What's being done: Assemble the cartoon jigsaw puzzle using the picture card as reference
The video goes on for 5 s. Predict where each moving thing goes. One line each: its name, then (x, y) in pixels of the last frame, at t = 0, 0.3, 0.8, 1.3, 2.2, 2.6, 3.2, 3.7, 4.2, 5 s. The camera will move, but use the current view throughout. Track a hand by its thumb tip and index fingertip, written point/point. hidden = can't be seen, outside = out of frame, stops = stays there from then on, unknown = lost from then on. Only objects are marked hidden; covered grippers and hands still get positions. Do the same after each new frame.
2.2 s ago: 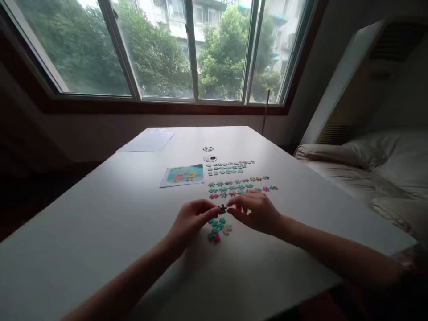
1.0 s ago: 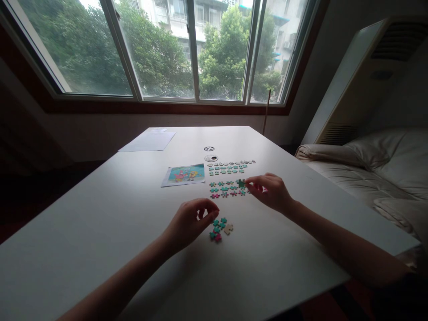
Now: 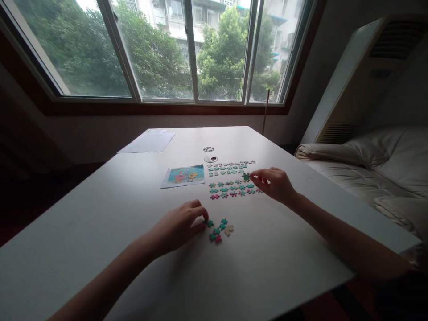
teal edge puzzle piece: (246, 177) (251, 167) (250, 170) stops
teal puzzle piece: (210, 223) (209, 223) (209, 222) (209, 221) (224, 215) (223, 213) (241, 182) (273, 174) (275, 176) hidden
left hand: (204, 224)/(208, 223) (204, 223)/(206, 223) (203, 223)/(205, 224) (203, 223)/(203, 224) (222, 219)/(219, 218) (220, 215)/(218, 213) (211, 225)/(211, 228) (208, 226)/(209, 231) stops
right hand: (252, 178)/(250, 178) (255, 169)/(254, 169) (252, 170)/(252, 170) (246, 178)/(244, 178) (228, 217)/(227, 215) (231, 212)/(230, 213) (247, 185)/(246, 184) (276, 173)/(276, 174) (278, 175)/(277, 176) (270, 175)/(267, 175)

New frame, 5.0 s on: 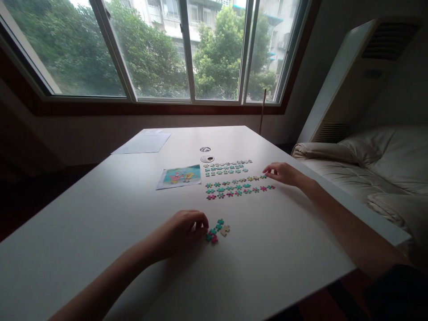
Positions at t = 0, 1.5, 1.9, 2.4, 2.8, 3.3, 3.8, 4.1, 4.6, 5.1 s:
teal puzzle piece: hidden (270, 176) (270, 176) (270, 176) (270, 176) (270, 176) (270, 176) (270, 176) (272, 178) (256, 183)
green puzzle piece with beige back: (225, 230) (221, 225) (220, 219) (219, 218) (223, 208) (240, 178) (254, 170) stops
left hand: (204, 229)/(206, 233) (219, 228)/(221, 227) (214, 225)/(216, 221) (213, 223)/(216, 219) (212, 219)/(212, 213) (203, 217)/(206, 220) stops
right hand: (267, 175)/(264, 174) (227, 226)/(227, 225) (226, 221)/(225, 217) (227, 218)/(227, 217) (232, 208)/(231, 208) (247, 179)/(246, 179) (255, 170)/(255, 170) (266, 169)/(265, 170) (277, 181)/(270, 182) (262, 185)/(254, 187)

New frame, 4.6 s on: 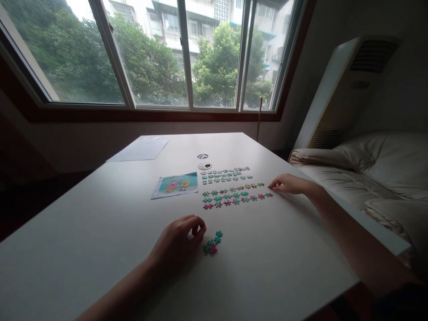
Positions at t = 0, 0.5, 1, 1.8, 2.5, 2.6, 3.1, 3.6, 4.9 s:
teal puzzle piece: (270, 186) (254, 192) stops
teal puzzle piece: (219, 235) (219, 235) (219, 235) (218, 238) (216, 226) (216, 226) (230, 195) (265, 186) (262, 190)
left hand: (201, 228)/(203, 233) (200, 229)/(203, 234) (201, 230)/(203, 234) (211, 240)/(215, 242) (214, 229)/(210, 238) (214, 229)/(210, 238) (200, 234)/(204, 238) (202, 263)/(212, 249) (205, 250)/(208, 246)
right hand: (275, 189)/(268, 189) (260, 193)/(252, 195) (235, 216)/(227, 215) (224, 239)/(222, 239) (220, 228)/(222, 227) (220, 227)/(222, 228) (237, 196)/(238, 197) (263, 187)/(265, 187) (238, 226)/(235, 228)

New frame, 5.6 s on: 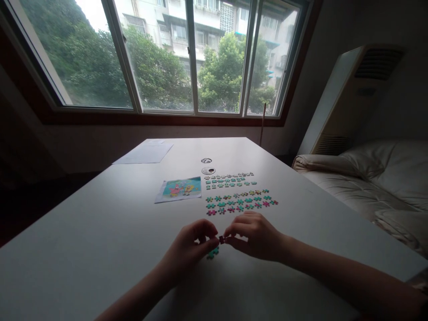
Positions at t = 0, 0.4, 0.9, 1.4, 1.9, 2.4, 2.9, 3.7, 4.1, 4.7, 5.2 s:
pink and teal puzzle piece: (222, 239) (223, 229) (238, 201) (264, 189) (286, 198) (284, 201) (283, 201) (283, 201) (283, 201) (283, 201) hidden
teal puzzle piece: (213, 253) (213, 253) (213, 253) (213, 255) (214, 255) (212, 259) (218, 236) (242, 209) (277, 192) (276, 197) hidden
left hand: (219, 241)/(215, 238) (212, 236)/(212, 233) (205, 256)/(208, 252) (200, 248)/(208, 251) (203, 256)/(209, 254) (198, 258)/(205, 257) (213, 241)/(208, 239) (196, 224)/(198, 216) (187, 222)/(188, 211) (188, 219)/(186, 206) unknown
right hand: (227, 240)/(227, 239) (233, 228)/(232, 230) (246, 205)/(243, 204) (267, 189)/(268, 190) (290, 198)/(291, 200) (289, 201)/(289, 203) (240, 230)/(232, 224) (248, 211)/(247, 212) (279, 193)/(280, 193) (280, 196)/(280, 197) (263, 204)/(262, 205)

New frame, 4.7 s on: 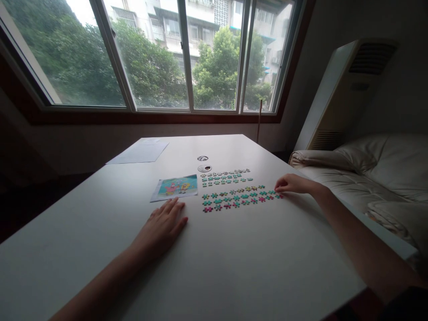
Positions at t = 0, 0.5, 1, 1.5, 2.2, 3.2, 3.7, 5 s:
cartoon picture card: (175, 187) (170, 195) (165, 204) (166, 212) stops
light green corner puzzle piece: (209, 175) (209, 175) (209, 175) (209, 175) (209, 175) (209, 175) (209, 174) (245, 238)
right hand: (275, 192)/(276, 193) (259, 200)/(258, 201) (258, 202)/(255, 203) (257, 200)/(256, 202) (254, 202)/(255, 204) (214, 174)/(213, 172) (209, 179)/(210, 175) (246, 231)/(247, 228)

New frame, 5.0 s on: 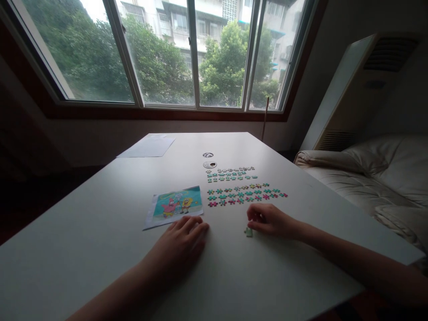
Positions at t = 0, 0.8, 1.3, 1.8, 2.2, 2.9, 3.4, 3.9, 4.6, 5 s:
green puzzle piece with beige back: (255, 177) (255, 177) (255, 177) (255, 177) (255, 177) (253, 177) (234, 190) (212, 230) (213, 226) (213, 226)
right hand: (250, 226)/(251, 223) (252, 238)/(250, 229) (252, 235)/(251, 228) (256, 184)/(255, 184) (257, 178)/(254, 175) (253, 182)/(251, 178) (234, 194)/(234, 191) (212, 226)/(213, 223) (214, 231)/(212, 224) (212, 232)/(214, 224)

